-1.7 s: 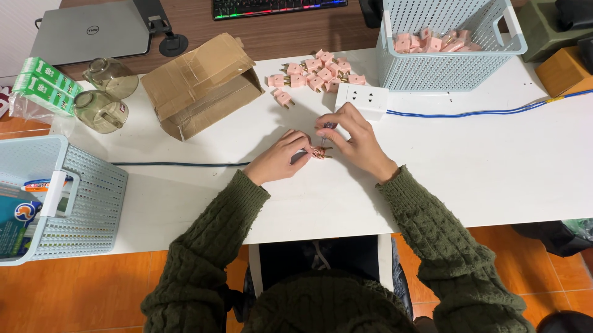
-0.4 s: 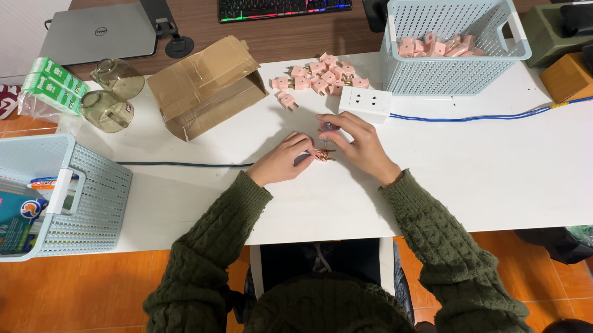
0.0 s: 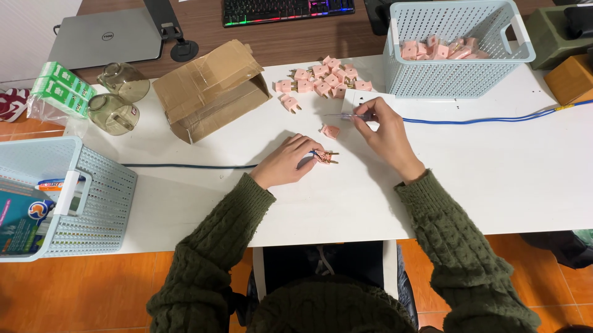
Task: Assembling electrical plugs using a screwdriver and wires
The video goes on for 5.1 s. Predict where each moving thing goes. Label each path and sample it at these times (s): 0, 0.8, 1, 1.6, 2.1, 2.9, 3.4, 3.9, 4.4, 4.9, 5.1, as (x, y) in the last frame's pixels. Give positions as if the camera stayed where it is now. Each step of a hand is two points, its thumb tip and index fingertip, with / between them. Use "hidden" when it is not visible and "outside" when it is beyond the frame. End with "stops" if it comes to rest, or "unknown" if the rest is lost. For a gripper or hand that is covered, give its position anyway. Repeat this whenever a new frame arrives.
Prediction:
clear-handled tester screwdriver: (356, 117) (346, 126) stops
left hand: (315, 162)/(321, 153) (320, 161)/(320, 155) (320, 161)/(318, 156) (322, 161)/(317, 157) (324, 160)/(320, 154) (320, 151)/(317, 158) (321, 151)/(318, 158) (321, 161)/(321, 156) (321, 159)/(320, 156) stops
right hand: (355, 119)/(361, 113) (331, 162)/(335, 153) (332, 161)/(338, 150) (333, 163)/(337, 160) (331, 160)/(334, 155) (330, 156)/(330, 152) (327, 155)/(326, 149) (333, 156)/(333, 151) stops

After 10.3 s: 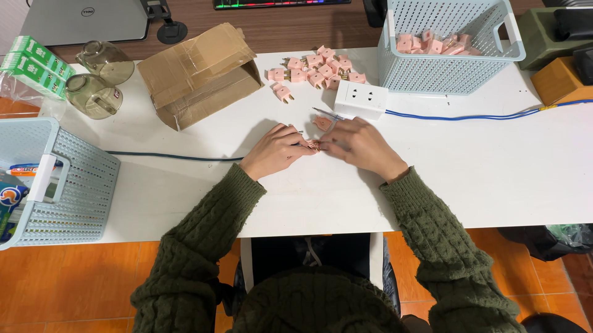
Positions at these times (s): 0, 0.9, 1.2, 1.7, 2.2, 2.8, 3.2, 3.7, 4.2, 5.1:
clear-handled tester screwdriver: (335, 117) (356, 106) (340, 102) (329, 121) (325, 127) (324, 131) (320, 132) stops
right hand: (322, 148)/(322, 143) (345, 110)/(353, 99) (333, 105)/(337, 102) (332, 119)/(328, 98) (329, 124)/(322, 105) (326, 129)/(318, 110) (318, 131)/(313, 113) stops

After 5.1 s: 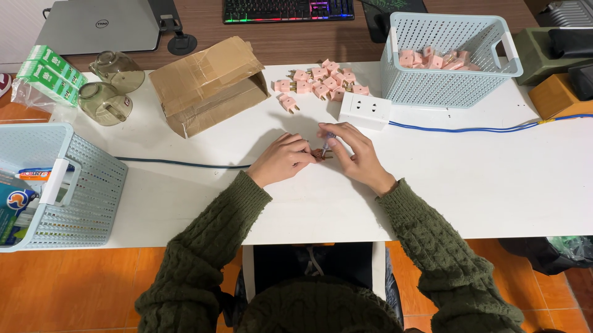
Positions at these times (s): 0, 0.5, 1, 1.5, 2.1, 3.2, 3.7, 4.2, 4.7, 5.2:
clear-handled tester screwdriver: (327, 142) (329, 142) (329, 140) (348, 126) (336, 142) (342, 124) (350, 118) (334, 133) (331, 138) (330, 139)
left hand: (310, 156)/(311, 163) (310, 155)/(313, 164) (310, 156)/(314, 163) (298, 143)/(302, 133) (306, 148)/(306, 136) (323, 164)/(321, 152) (323, 166)/(319, 155) (324, 166)/(316, 154) stops
right hand: (327, 140)/(319, 126) (323, 143)/(322, 129) (328, 138)/(323, 120) (336, 134)/(335, 116) (322, 154)/(328, 141) (336, 129)/(336, 113) (344, 121)/(344, 109) (332, 132)/(329, 119) (324, 139)/(325, 123) (328, 141)/(322, 126)

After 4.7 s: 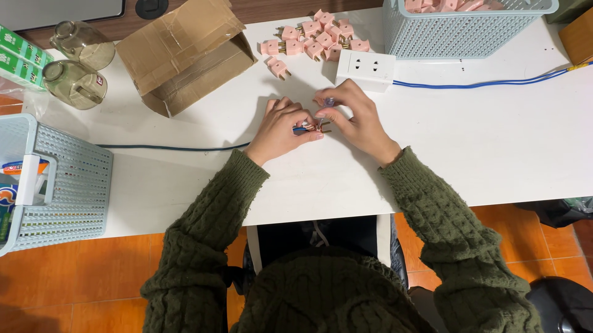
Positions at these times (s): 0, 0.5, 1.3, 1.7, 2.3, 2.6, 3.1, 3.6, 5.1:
left hand: (321, 138)/(310, 126) (321, 139)/(308, 126) (319, 140)/(308, 124) (322, 138)/(310, 127) (321, 140)/(310, 127) (322, 140)/(311, 127) (321, 139)/(311, 127) (322, 139)/(308, 129) (302, 104)/(299, 109)
right hand: (318, 111)/(318, 91) (322, 112)/(314, 95) (325, 113)/(310, 97) (317, 119)/(310, 101) (319, 110)/(308, 95) (316, 115)/(308, 99) (317, 111)/(311, 99) (316, 111)/(320, 94) (314, 116)/(316, 100)

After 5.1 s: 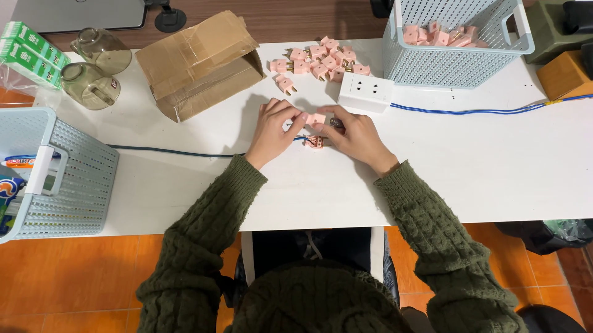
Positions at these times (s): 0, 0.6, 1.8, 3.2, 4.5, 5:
clear-handled tester screwdriver: (337, 123) (344, 134) (336, 128) (323, 128) (330, 113) (310, 124)
pink plug base with prongs: (316, 142) (312, 142) (313, 128) (288, 98) (305, 114) (282, 88)
pink plug cover: (316, 119) (317, 137) (314, 125) (287, 95) (305, 112) (280, 86)
dark blue cable: (206, 155) (207, 156) (210, 155) (200, 149) stops
left hand: (307, 117)/(303, 122) (280, 98)/(285, 99) (308, 133)/(311, 115) (285, 101)/(289, 87) (299, 115)/(306, 107) (278, 94)/(278, 79)
right hand: (318, 129)/(320, 114) (320, 145)/(322, 131) (316, 136)/(321, 120) (308, 130)/(309, 126) (309, 109)/(310, 111) (297, 125)/(295, 116)

